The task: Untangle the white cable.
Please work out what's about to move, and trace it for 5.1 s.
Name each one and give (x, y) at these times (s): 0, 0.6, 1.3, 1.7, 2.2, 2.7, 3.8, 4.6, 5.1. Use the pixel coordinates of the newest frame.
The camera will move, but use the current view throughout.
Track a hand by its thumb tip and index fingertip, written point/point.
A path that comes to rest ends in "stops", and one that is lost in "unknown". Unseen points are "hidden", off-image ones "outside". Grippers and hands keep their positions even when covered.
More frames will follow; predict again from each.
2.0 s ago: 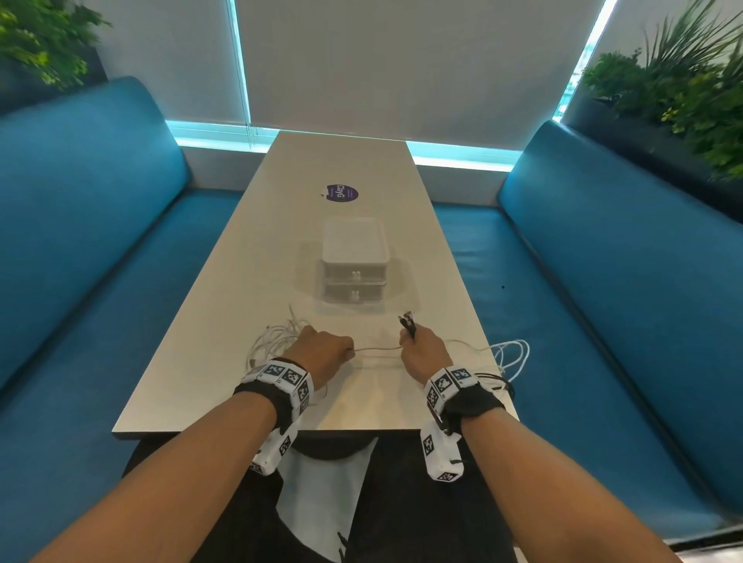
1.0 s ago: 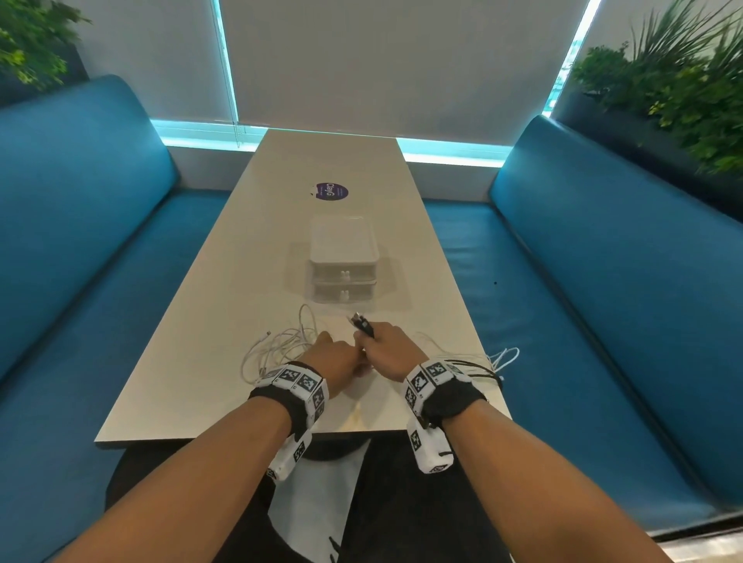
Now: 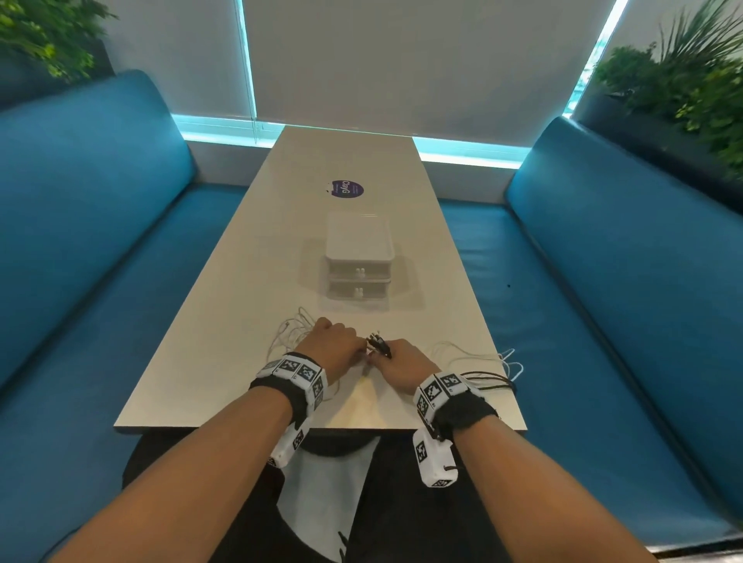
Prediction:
bundle of black and white cables: (380, 346) (390, 333) (391, 336) (379, 348) (386, 330) (377, 344) (391, 340) (383, 347) (461, 338)
tangled white cable: (296, 333) (297, 332) (372, 347) (364, 354) (367, 344) (362, 358) (364, 353) (364, 372) (329, 379)
left hand: (360, 350)/(354, 354) (358, 340)/(353, 348) (347, 353)/(348, 359) (354, 349)/(347, 356) (336, 344)/(346, 349) (354, 341)/(358, 350) (339, 346)/(338, 346) (345, 347)/(353, 348) (332, 336)/(331, 329)
right hand: (373, 356)/(371, 368) (385, 335)/(384, 340) (387, 340)/(388, 341) (377, 352)/(381, 362) (386, 334)/(388, 331) (376, 350)/(377, 357) (387, 344)/(390, 353) (380, 350)/(381, 349) (472, 347)/(467, 347)

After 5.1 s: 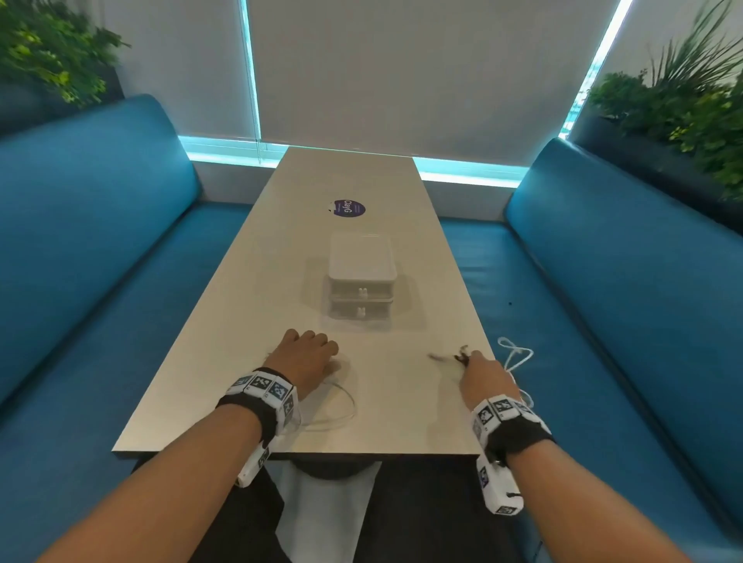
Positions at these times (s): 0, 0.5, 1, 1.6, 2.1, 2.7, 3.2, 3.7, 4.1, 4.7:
bundle of black and white cables: (464, 359) (414, 358) (376, 360) (374, 361) (370, 353) (345, 354) (380, 326) (413, 337) (388, 334) (404, 338)
tangled white cable: (331, 400) (331, 403) (322, 395) (308, 382) (311, 391) (318, 397) (350, 382) (345, 379) (369, 394) (357, 377)
left hand: (334, 357)/(333, 349) (343, 351)/(337, 338) (320, 368)/(312, 354) (294, 340)/(307, 317) (311, 347)/(326, 353) (328, 365)/(322, 368) (347, 351)/(341, 364) (325, 360)/(326, 366) (354, 371)/(354, 373) (332, 356)/(335, 357)
right hand: (476, 368)/(470, 368) (417, 366)/(419, 372) (378, 369)/(370, 382) (371, 370)/(379, 373) (358, 363)/(369, 375) (336, 365)/(340, 374) (357, 333)/(363, 343) (407, 340)/(411, 352) (373, 332)/(378, 363) (402, 343)/(406, 354)

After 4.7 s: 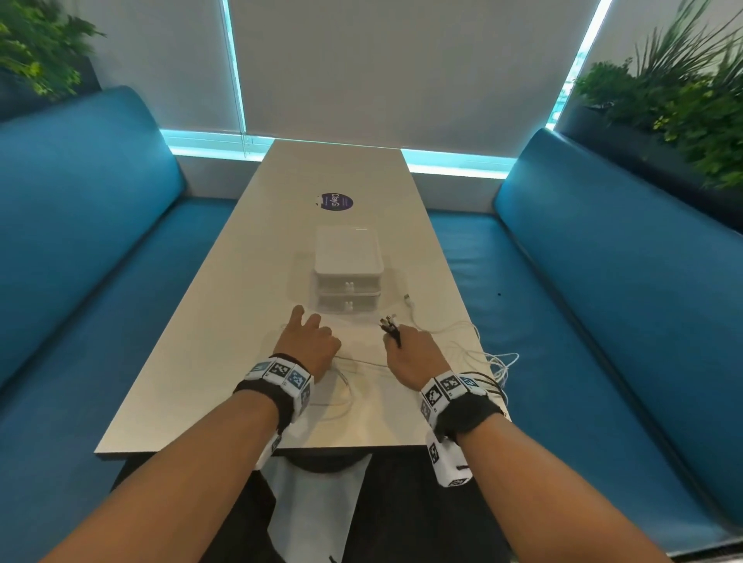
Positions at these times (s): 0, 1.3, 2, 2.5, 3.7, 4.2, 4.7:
bundle of black and white cables: (391, 331) (387, 333) (409, 338) (381, 346) (400, 347) (375, 350) (425, 343)
tangled white cable: (345, 371) (366, 368) (373, 357) (362, 356) (344, 360) (355, 393) (355, 356)
left hand: (319, 351)/(323, 352) (338, 353)/(347, 347) (326, 358)/(334, 356) (337, 360)/(339, 353) (327, 355)/(326, 357) (352, 351)/(348, 352) (316, 342)/(320, 341)
right hand: (389, 336)/(393, 347) (382, 341)/(386, 348) (408, 344)/(412, 350) (379, 352)/(384, 359) (403, 350)/(405, 353) (369, 353)/(372, 360) (426, 346)/(428, 353)

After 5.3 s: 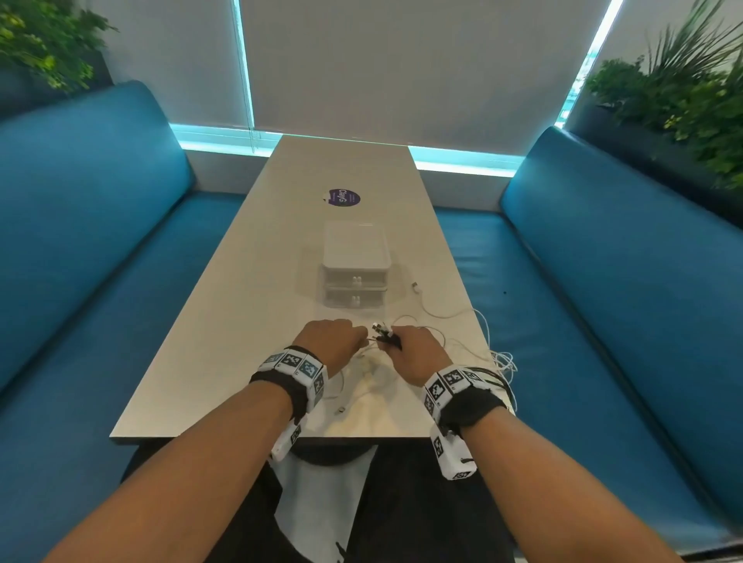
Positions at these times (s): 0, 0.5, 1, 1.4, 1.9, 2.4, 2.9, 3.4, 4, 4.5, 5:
bundle of black and white cables: (389, 338) (436, 334) (438, 332) (431, 338) (442, 343) (413, 358) (407, 344) (404, 331) (399, 313) (405, 322) (402, 306)
tangled white cable: (367, 354) (363, 336) (363, 340) (382, 343) (385, 352) (376, 361) (378, 361) (384, 357) (388, 353) (368, 358) (370, 381)
left hand: (364, 338)/(355, 338) (303, 334)/(298, 330) (269, 339)/(274, 326) (342, 340)/(361, 314) (317, 339)/(321, 336) (330, 351)/(347, 344) (355, 351)/(358, 347) (358, 345)/(360, 334) (382, 327)/(380, 316) (351, 349)/(357, 357) (375, 364)/(375, 372)
right hand: (381, 339)/(388, 346) (451, 344)/(447, 349) (450, 339)/(447, 344) (444, 343)/(443, 348) (456, 352)/(452, 356) (413, 364)/(416, 372) (402, 349)/(400, 362) (403, 339)/(407, 336) (389, 316)/(385, 331) (398, 327)/(396, 337) (389, 306)/(381, 322)

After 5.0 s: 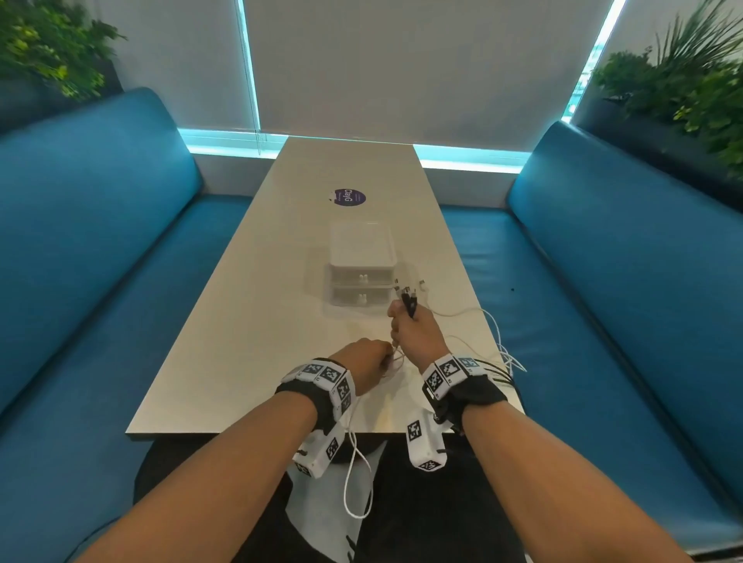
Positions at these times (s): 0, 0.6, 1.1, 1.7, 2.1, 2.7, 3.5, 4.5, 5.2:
bundle of black and white cables: (409, 303) (395, 307) (403, 327) (392, 320) (423, 327) (409, 325) (378, 342) (388, 334) (387, 331)
tangled white cable: (377, 377) (384, 363) (369, 361) (380, 368) (386, 345) (383, 340) (369, 355) (380, 351) (393, 376)
left hand: (382, 360)/(382, 368) (373, 332)/(372, 342) (356, 327)/(354, 334) (371, 330)/(374, 335) (335, 333)/(336, 340) (343, 334)/(349, 347) (353, 340)/(359, 346) (376, 311)/(380, 300) (382, 311)/(370, 326)
right hand: (395, 303)/(388, 319) (388, 318)/(379, 327) (398, 335)/(401, 340) (387, 330)/(382, 341) (423, 333)/(427, 336) (411, 331)/(411, 335) (382, 348)/(372, 347) (391, 337)/(392, 341) (368, 347)/(381, 355)

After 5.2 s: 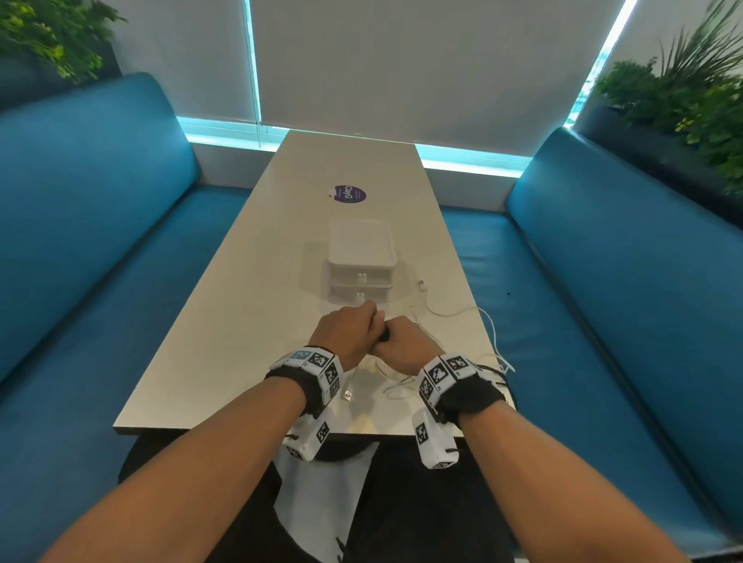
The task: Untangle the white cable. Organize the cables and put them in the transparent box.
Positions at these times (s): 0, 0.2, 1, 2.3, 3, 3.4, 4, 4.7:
bundle of black and white cables: (384, 332) (377, 331) (366, 338) (360, 310) (341, 328) (328, 351) (345, 353) (286, 340)
tangled white cable: (389, 377) (387, 375) (378, 379) (360, 364) (381, 365) (369, 383) (327, 357) (283, 325)
left hand: (380, 311)/(367, 326) (363, 309)/(358, 323) (361, 307)/(352, 325) (355, 275)/(357, 304) (265, 239)/(276, 251) (216, 273)/(214, 287) (214, 271)/(211, 287) (223, 235)/(229, 252)
right hand: (365, 348)/(378, 355) (364, 344)/(368, 348) (354, 343)/(360, 353) (356, 315)/(346, 296) (390, 357)/(398, 351) (410, 364)/(412, 357) (452, 360)/(481, 368) (312, 360)/(300, 324)

